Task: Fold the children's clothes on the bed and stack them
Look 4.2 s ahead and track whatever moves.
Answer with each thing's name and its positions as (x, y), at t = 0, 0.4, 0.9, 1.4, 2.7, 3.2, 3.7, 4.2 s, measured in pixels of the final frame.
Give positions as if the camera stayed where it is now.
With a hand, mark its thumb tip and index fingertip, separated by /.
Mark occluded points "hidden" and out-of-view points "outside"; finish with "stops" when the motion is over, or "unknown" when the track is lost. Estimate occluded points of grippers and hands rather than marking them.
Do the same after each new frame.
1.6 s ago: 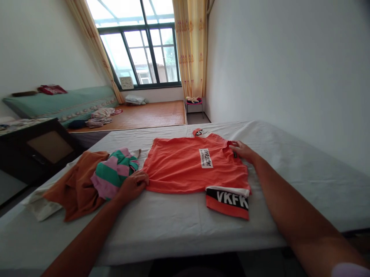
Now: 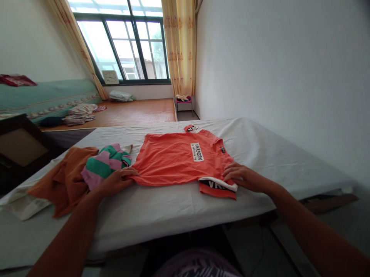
coral printed T-shirt: (181, 159) (182, 148) (182, 150) stops
left hand: (136, 181)/(139, 178) (143, 143)/(142, 144) (143, 153)/(140, 145) (143, 154)/(142, 148) (168, 162)/(169, 155) (154, 159)/(154, 153) (164, 162)/(167, 157) (167, 164)/(171, 158)
right hand: (231, 181)/(224, 181) (213, 139)/(212, 141) (225, 157)/(221, 156) (222, 141)/(222, 142) (192, 155)/(192, 148) (209, 151)/(210, 145) (200, 153)/(198, 146) (196, 149)/(196, 145)

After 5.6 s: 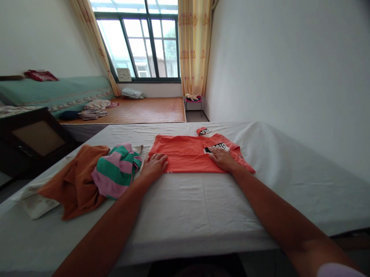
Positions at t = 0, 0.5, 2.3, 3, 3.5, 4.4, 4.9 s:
left hand: (166, 162)/(167, 157) (170, 163)/(173, 158) (172, 165)/(176, 159) (164, 147)/(173, 142) (160, 133)/(163, 129) (143, 157)/(152, 151) (154, 146)/(154, 145)
right hand: (209, 155)/(208, 149) (210, 156)/(209, 150) (206, 128)/(207, 129) (231, 165)/(222, 160) (235, 140)/(230, 138) (236, 155)/(228, 154) (231, 148)/(228, 144)

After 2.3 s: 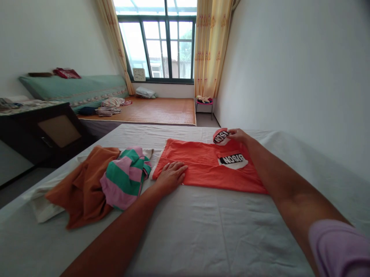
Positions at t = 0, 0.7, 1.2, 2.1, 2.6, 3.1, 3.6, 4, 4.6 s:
left hand: (184, 174)/(189, 168) (178, 154)/(187, 148) (174, 138)/(177, 134) (154, 163)/(163, 156) (166, 151)/(166, 149) (172, 150)/(176, 148) (211, 175)/(219, 173) (231, 180)/(238, 180) (219, 173)/(224, 176)
right hand: (223, 136)/(224, 136) (256, 184)/(243, 176) (261, 155)/(253, 151) (262, 173)/(251, 169) (252, 161)/(249, 156) (258, 157)/(255, 158) (254, 165)/(252, 168) (246, 167)/(240, 161) (251, 161)/(244, 155)

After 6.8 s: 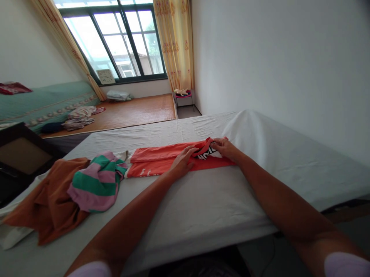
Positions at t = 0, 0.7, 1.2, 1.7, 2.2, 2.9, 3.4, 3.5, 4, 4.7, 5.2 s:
coral printed T-shirt: (180, 158) (180, 159) (181, 158) (181, 158) (182, 158) (181, 158) (180, 159) (181, 158) (182, 158) (201, 155) (212, 154)
left hand: (194, 162)/(198, 149) (190, 154)/(191, 150) (200, 165)/(205, 157) (202, 168)/(204, 158) (195, 158)/(197, 151) (168, 158)/(166, 150) (153, 160)/(154, 154) (148, 159)/(150, 155) (138, 158)/(134, 156) (179, 136)/(179, 135) (210, 140)/(211, 137)

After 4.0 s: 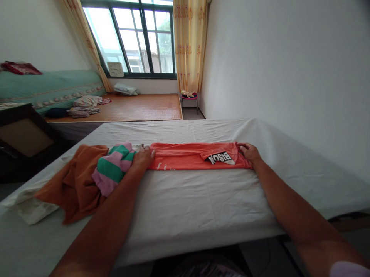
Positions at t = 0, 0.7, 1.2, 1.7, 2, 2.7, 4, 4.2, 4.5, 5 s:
coral printed T-shirt: (195, 156) (210, 156) (220, 156) (221, 154) (219, 156) (224, 156) (218, 153) (218, 153) (235, 131) (264, 142)
left hand: (154, 151)/(149, 149) (199, 135)/(197, 134) (225, 142)/(226, 139) (212, 165)/(216, 158) (212, 166)/(216, 159) (212, 167)/(214, 160) (210, 165)/(214, 159) (209, 165)/(213, 159) (203, 160)/(206, 153) (203, 165)/(207, 161)
right hand: (239, 147)/(236, 145) (246, 144)/(242, 141) (238, 144)/(237, 142) (219, 156)/(213, 148) (234, 151)/(232, 145) (238, 152)/(238, 147) (233, 150)/(234, 145) (231, 148)/(232, 147) (246, 126)/(247, 122) (263, 153)/(263, 156)

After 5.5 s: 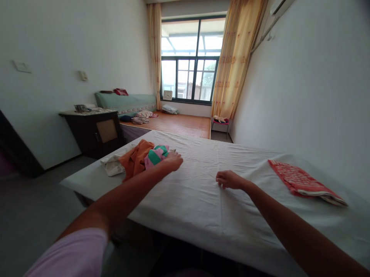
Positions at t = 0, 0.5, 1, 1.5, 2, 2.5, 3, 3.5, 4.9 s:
pink and green striped shirt: (156, 156) (162, 159) (214, 162) (197, 172) (204, 172) (216, 164) (208, 171) (211, 170) (203, 169)
left hand: (182, 167)/(182, 166) (173, 157)/(172, 158) (213, 135)/(210, 136) (190, 148)/(191, 153) (194, 157)/(195, 157) (190, 144)/(188, 146) (192, 159)/(192, 155) (192, 162)/(193, 159) (186, 158)/(191, 149)
right hand: (216, 182)/(218, 183) (214, 174)/(215, 177) (226, 166)/(222, 164) (213, 175)/(211, 170) (231, 163)/(231, 163) (246, 154)/(247, 154) (223, 177)/(221, 172) (231, 168)/(228, 167) (237, 164)/(235, 162)

